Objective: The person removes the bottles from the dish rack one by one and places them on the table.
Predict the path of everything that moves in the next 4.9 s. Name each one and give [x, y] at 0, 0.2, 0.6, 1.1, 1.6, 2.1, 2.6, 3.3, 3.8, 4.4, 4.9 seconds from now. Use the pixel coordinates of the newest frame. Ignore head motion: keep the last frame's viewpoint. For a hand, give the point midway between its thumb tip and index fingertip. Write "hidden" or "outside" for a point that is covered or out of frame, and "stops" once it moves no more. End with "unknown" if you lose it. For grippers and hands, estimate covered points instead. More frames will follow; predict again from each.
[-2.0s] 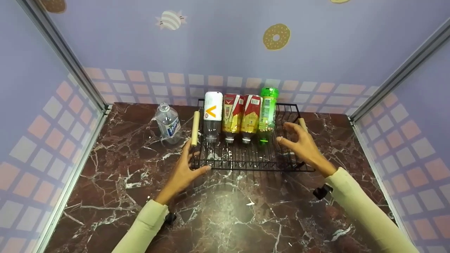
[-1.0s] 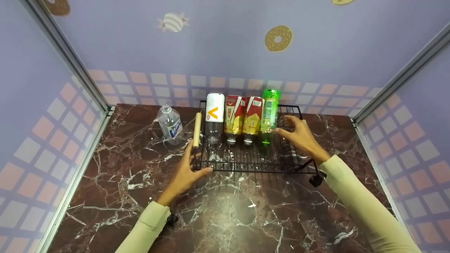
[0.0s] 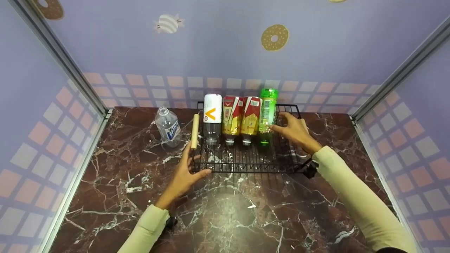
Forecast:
green tea bottle: [267, 115] [267, 115] [268, 116] [267, 116] [272, 113] [280, 111] [283, 114] [280, 121] [277, 129] [271, 137] [264, 144]
right hand: [272, 117] [271, 115] [267, 114] [263, 115] [269, 113] [276, 112] [278, 115] [277, 124] [275, 131] [272, 138] [268, 146]

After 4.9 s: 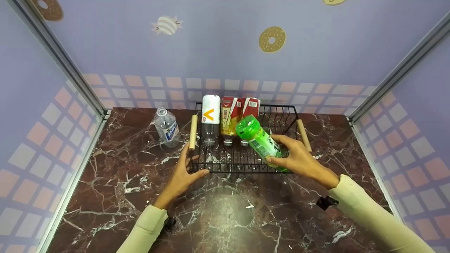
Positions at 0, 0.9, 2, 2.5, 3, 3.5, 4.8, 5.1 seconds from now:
green tea bottle: [262, 144] [254, 151] [251, 159] [251, 160] [250, 163] [249, 167] [245, 177] [245, 178]
left hand: [196, 153] [196, 152] [196, 153] [197, 153] [201, 152] [212, 158] [234, 175] [236, 177]
right hand: [265, 146] [259, 153] [256, 159] [257, 160] [255, 162] [254, 166] [250, 175] [249, 177]

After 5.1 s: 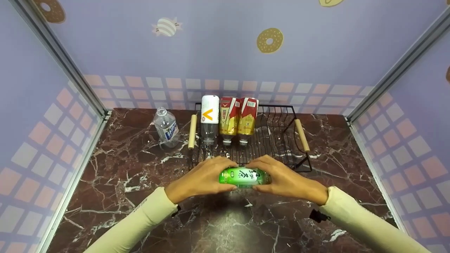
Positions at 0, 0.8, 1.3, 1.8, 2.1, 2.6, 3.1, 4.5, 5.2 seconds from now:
green tea bottle: [243, 176] [244, 179] [243, 181] [238, 179] [233, 175] [221, 171] [204, 162] [163, 154] [152, 154]
left hand: [234, 175] [236, 179] [237, 181] [231, 179] [223, 174] [211, 172] [196, 166] [161, 156] [152, 155]
right hand: [247, 175] [246, 178] [245, 180] [249, 175] [252, 170] [254, 164] [255, 165] [256, 161] [256, 159]

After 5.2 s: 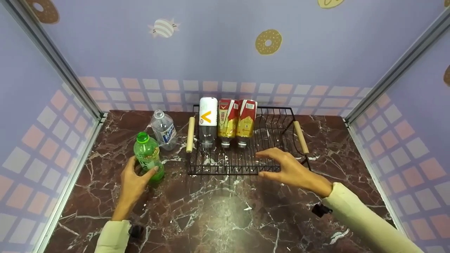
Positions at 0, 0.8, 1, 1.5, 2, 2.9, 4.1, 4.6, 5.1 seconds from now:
left hand: [149, 158] [147, 153] [147, 151] [142, 154] [145, 165] [173, 165] [186, 154] [192, 152] [194, 153]
right hand: [255, 162] [256, 162] [257, 161] [256, 160] [256, 159] [257, 156] [258, 150] [261, 147] [263, 139]

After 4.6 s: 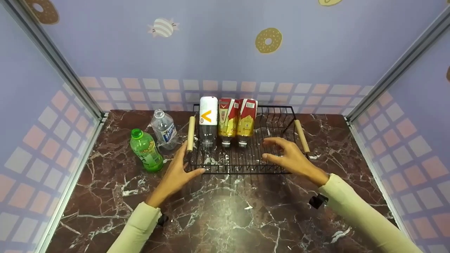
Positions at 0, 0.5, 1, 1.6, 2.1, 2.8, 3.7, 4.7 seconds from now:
right hand: [261, 146] [263, 138] [263, 128] [260, 125] [256, 124] [251, 122] [245, 123] [250, 120]

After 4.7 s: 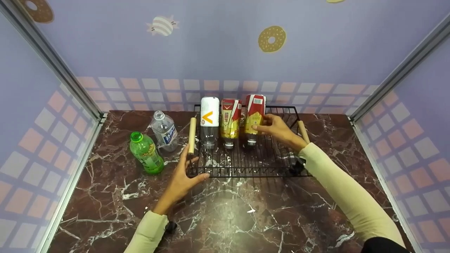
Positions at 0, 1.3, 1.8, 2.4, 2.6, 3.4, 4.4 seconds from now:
red and yellow labeled bottle: [254, 119] [269, 123] [274, 127] [274, 131] [274, 132] [272, 139] [271, 142]
right hand: [253, 121] [267, 126] [271, 130] [273, 135] [272, 136] [273, 143] [272, 146]

